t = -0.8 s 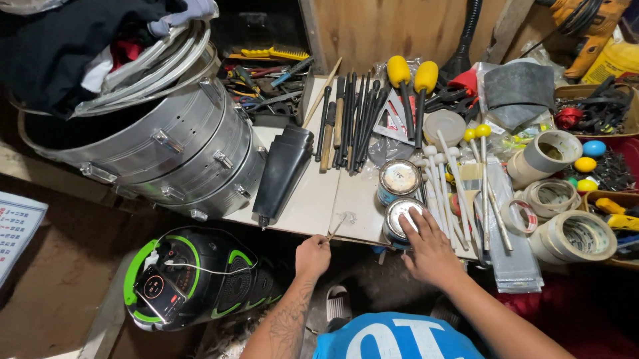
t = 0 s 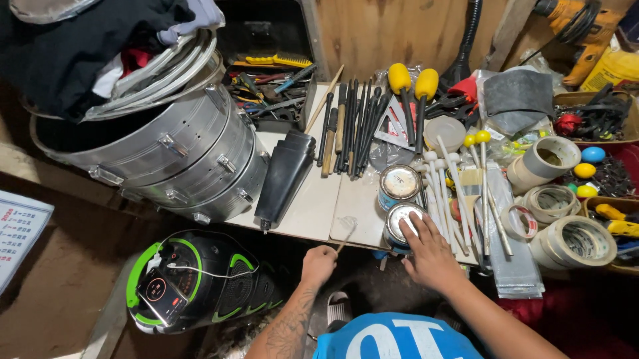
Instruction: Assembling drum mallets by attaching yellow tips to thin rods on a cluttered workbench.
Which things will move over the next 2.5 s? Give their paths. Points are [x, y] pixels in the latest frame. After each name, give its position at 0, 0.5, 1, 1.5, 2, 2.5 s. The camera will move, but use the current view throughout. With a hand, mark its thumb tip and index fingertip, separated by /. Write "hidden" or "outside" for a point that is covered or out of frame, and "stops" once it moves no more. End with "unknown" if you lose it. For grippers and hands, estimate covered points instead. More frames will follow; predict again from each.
thin wooden mixing stick: [345, 239] [336, 228] [344, 232] [341, 236] [339, 227] [344, 230]
left hand: [335, 255]/[337, 253] [325, 244]/[326, 245] [333, 248]/[334, 247] [331, 251]/[334, 250] [328, 241]/[330, 242] [332, 243]/[335, 244]

